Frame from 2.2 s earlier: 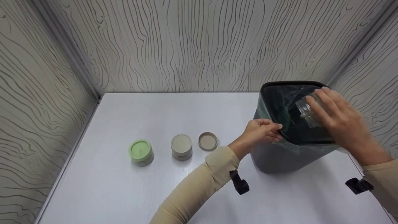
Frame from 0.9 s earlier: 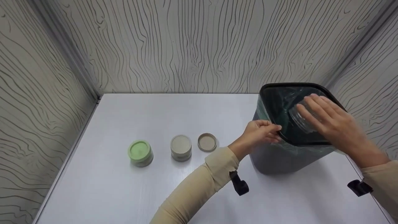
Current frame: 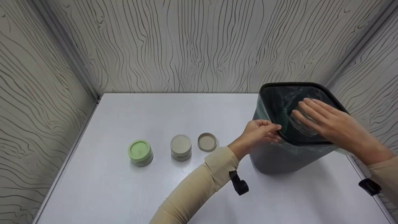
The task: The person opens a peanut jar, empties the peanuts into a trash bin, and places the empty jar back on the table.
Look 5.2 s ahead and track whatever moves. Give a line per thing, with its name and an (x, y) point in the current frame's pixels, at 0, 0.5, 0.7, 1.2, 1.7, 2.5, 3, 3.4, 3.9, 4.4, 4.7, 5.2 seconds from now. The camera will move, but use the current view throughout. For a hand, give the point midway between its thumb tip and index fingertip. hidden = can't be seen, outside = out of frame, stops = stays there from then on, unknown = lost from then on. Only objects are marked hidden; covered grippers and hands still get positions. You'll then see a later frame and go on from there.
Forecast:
clear glass jar: (305, 121) (303, 117) (304, 117) (307, 117) (309, 117) (311, 117) (311, 118) (313, 119) (316, 119) (316, 118) (316, 117) (303, 120)
left hand: (283, 133) (283, 134) (282, 133) (280, 132) (280, 131) (271, 133) (260, 134) (256, 139) (247, 145) (240, 151) (235, 156) (226, 159)
right hand: (314, 120) (311, 118) (311, 118) (313, 115) (318, 117) (320, 123) (318, 124) (321, 125) (320, 121) (320, 120) (316, 120) (303, 125)

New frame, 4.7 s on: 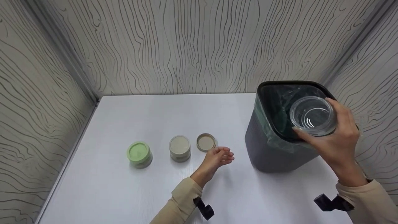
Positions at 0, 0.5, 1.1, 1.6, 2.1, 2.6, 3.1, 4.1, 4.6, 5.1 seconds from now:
clear glass jar: (313, 116) (300, 118) (285, 120) (276, 122) (269, 122) (255, 130) (242, 136) (240, 137) stops
left hand: (234, 156) (225, 159) (217, 160) (215, 162) (212, 161) (211, 160) (208, 159) stops
right hand: (313, 119) (300, 124) (285, 124) (277, 126) (269, 126) (255, 134) (245, 140) stops

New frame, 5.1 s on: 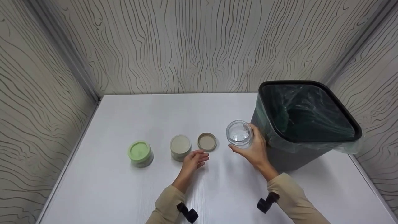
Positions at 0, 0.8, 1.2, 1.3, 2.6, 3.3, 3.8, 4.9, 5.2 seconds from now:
clear glass jar: (240, 134) (236, 136) (233, 137) (233, 137) (231, 140) stops
right hand: (243, 140) (240, 142) (237, 143) (237, 143) (236, 145) (236, 144) (236, 145) (240, 148) (242, 151)

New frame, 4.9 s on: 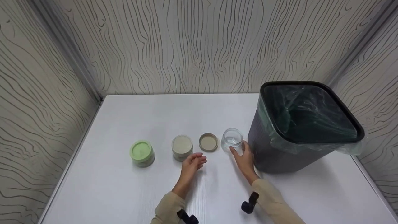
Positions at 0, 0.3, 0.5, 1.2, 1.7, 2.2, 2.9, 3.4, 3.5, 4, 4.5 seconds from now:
jar with beige lid: (182, 148) (182, 148) (182, 148) (182, 148) (182, 148) (183, 148) (183, 148) (183, 148) (183, 148) (188, 149) (193, 152)
left hand: (206, 161) (205, 160) (204, 158) (198, 153) (194, 151) (191, 150) (190, 149) (189, 149) (190, 149) (194, 151) (201, 154)
right hand: (242, 149) (243, 151) (243, 154) (240, 159) (234, 161) (230, 162) (227, 163) (227, 164) (227, 164) (225, 164) (220, 166)

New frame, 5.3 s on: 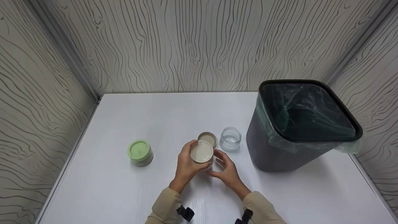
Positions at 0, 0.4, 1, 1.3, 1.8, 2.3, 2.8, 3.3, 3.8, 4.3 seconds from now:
jar with beige lid: (201, 154) (206, 156) (209, 159) (210, 160) (213, 160) (212, 161) (212, 159) (211, 158) (210, 153) (212, 153)
left hand: (209, 157) (213, 158) (216, 160) (217, 162) (216, 163) (220, 163) (221, 162) (220, 161) (219, 156) (220, 153)

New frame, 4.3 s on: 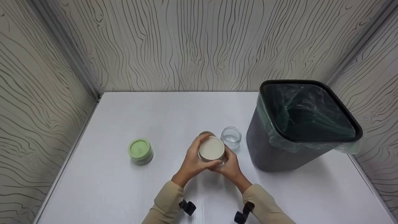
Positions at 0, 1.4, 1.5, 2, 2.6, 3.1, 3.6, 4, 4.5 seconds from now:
left hand: (220, 153) (219, 156) (219, 156) (219, 156) (219, 158) (220, 158) (219, 160) stops

